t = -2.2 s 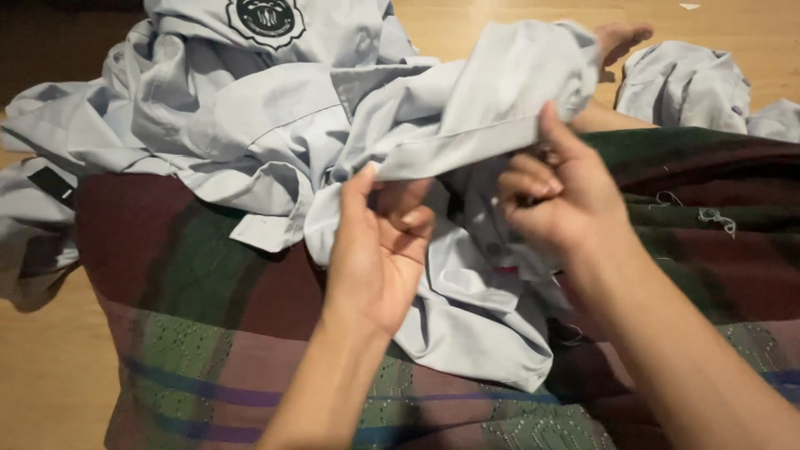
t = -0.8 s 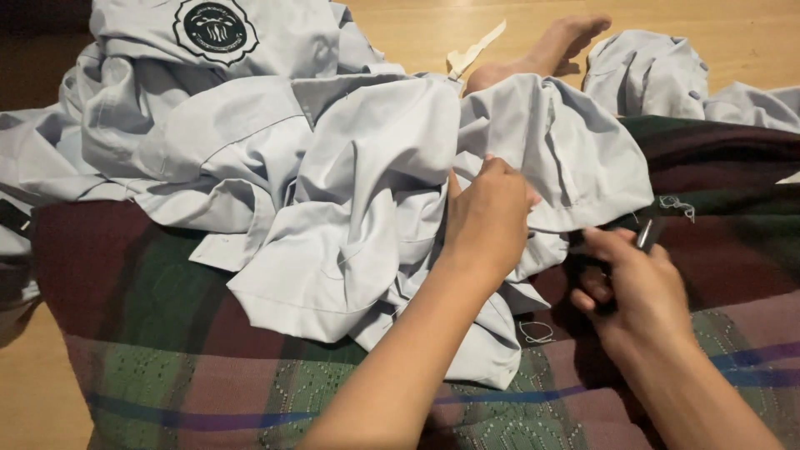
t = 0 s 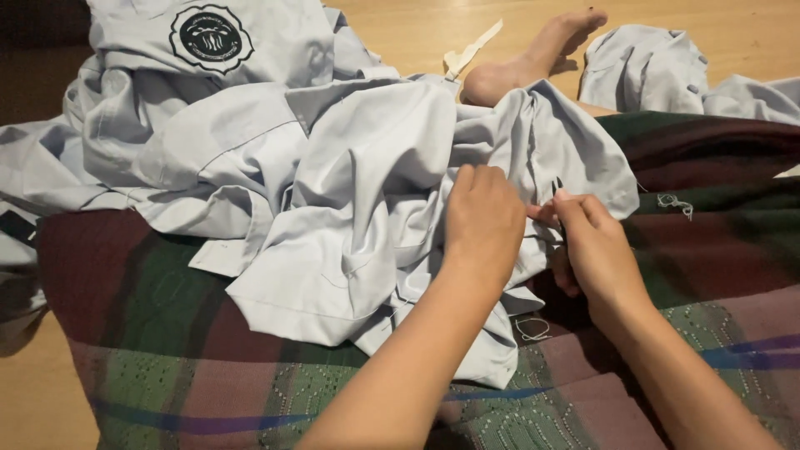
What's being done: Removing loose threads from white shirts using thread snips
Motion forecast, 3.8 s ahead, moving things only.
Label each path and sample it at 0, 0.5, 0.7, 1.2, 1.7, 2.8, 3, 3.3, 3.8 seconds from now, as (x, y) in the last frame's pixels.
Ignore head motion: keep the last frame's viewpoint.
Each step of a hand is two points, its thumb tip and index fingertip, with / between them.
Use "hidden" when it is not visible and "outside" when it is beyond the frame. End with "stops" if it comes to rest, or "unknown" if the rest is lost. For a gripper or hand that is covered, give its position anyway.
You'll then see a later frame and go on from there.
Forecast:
black thread snips: (559, 206) (566, 223) (557, 223) (555, 220) hidden hidden (652, 198) (560, 260) (686, 218)
left hand: (521, 196)/(505, 203) (510, 182)/(512, 195) (511, 178)/(511, 194) (523, 192)/(521, 205) (481, 173)/(488, 196) (435, 203)/(428, 210) (513, 181)/(528, 235) (500, 168)/(478, 207) (490, 175)/(471, 174)
right hand: (557, 192)/(543, 214) (536, 223)/(549, 205) (534, 225)/(549, 198) (531, 215)/(543, 200) (653, 192)/(644, 207) (598, 186)/(613, 207) (574, 192)/(623, 135) (520, 235)/(537, 182) (623, 205)/(658, 162)

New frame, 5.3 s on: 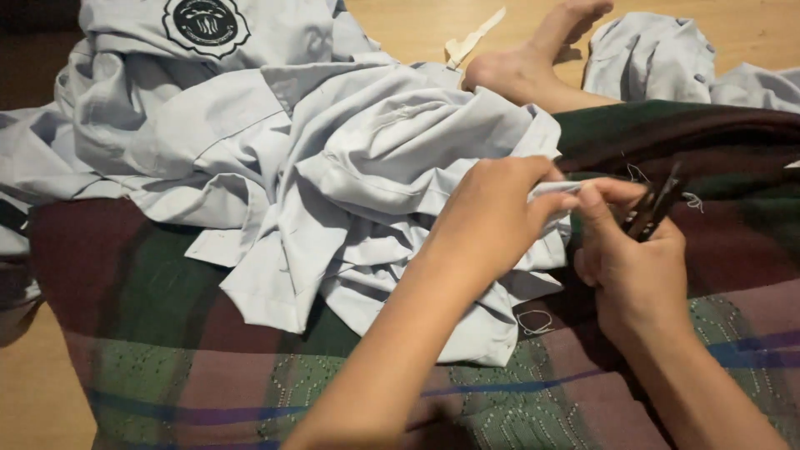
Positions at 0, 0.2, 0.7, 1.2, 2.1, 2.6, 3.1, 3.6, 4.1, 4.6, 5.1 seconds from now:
black thread snips: (655, 206) (643, 206) (578, 242) (562, 180) (570, 180) (552, 187) (550, 190) (551, 189) (554, 185) (551, 196) (626, 186)
left hand: (574, 203)/(561, 182) (559, 206)/(544, 205) (512, 172)/(509, 180) (533, 162)/(530, 169) (538, 184)/(530, 191) (534, 182)/(530, 190) (533, 191)/(530, 199) (542, 195)/(535, 203) (541, 188)/(535, 202) (531, 193)/(528, 209) (578, 229)/(541, 152)
right hand: (586, 190)/(585, 190) (585, 191)/(590, 197) (571, 195)/(557, 195) (565, 194)/(552, 222) (584, 185)/(566, 206) (561, 199)/(549, 208) (557, 206)/(550, 181) (557, 204)/(552, 186) (566, 197)/(553, 208) (554, 207)/(552, 187) (586, 190)/(584, 194)

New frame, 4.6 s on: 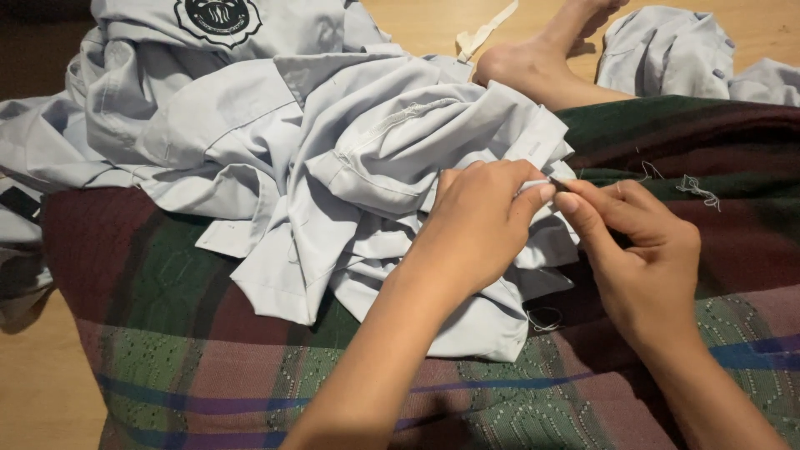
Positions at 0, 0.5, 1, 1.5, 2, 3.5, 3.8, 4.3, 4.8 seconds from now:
pale white uniform shirt: (405, 181) (406, 182) (406, 182) (370, 198) (345, 206) (362, 207) (358, 209) (363, 207) (374, 209)
black thread snips: (564, 189) (642, 179) (593, 138) (481, 104) (372, 168) (621, 147) (589, 158) (557, 187) (662, 173)
left hand: (544, 185)/(540, 201) (593, 222)/(556, 142) (388, 102)/(414, 129) (326, 134)/(323, 183) (251, 160)/(287, 189) (313, 238)/(278, 260) (499, 232)/(465, 150) (440, 168)/(446, 158) (331, 170)/(343, 154)
right hand: (567, 199)/(566, 179) (601, 183)/(599, 186) (546, 140)/(546, 153) (449, 122)/(451, 129) (344, 184)/(341, 163) (593, 129)/(588, 121) (560, 157)/(555, 149) (504, 166)/(515, 148) (612, 143)/(604, 150)

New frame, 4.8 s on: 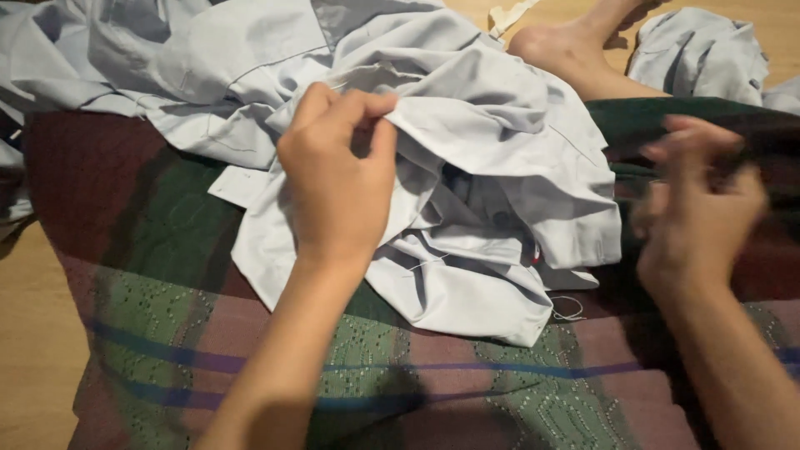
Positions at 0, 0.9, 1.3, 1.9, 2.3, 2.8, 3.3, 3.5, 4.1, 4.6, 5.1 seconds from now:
pale white uniform shirt: (419, 169) (425, 156) (425, 156) (420, 154) (419, 151) (419, 148) (424, 150) stops
black thread snips: (725, 169) (691, 205) (674, 220) (666, 166) (704, 164) (749, 163) (776, 152) (671, 180) (640, 189) (585, 170) (590, 174)
left hand: (378, 119)/(396, 101) (318, 117)/(344, 86) (569, 124)/(562, 180) (489, 173)/(488, 160) (466, 199)/(460, 182) (552, 185)/(469, 163) (622, 187)/(620, 193) (582, 161)/(578, 180) (580, 107)/(574, 133) (585, 106)/(580, 130) (589, 103)/(584, 128)
right hand: (677, 131)/(663, 138) (661, 180)/(677, 166) (663, 194)/(683, 182) (571, 184)/(575, 128) (590, 182)/(584, 174) (729, 122)/(692, 161) (735, 115)/(695, 160) (613, 189)/(616, 170) (621, 202)/(621, 170) (591, 180)/(587, 165) (588, 175)/(587, 166)

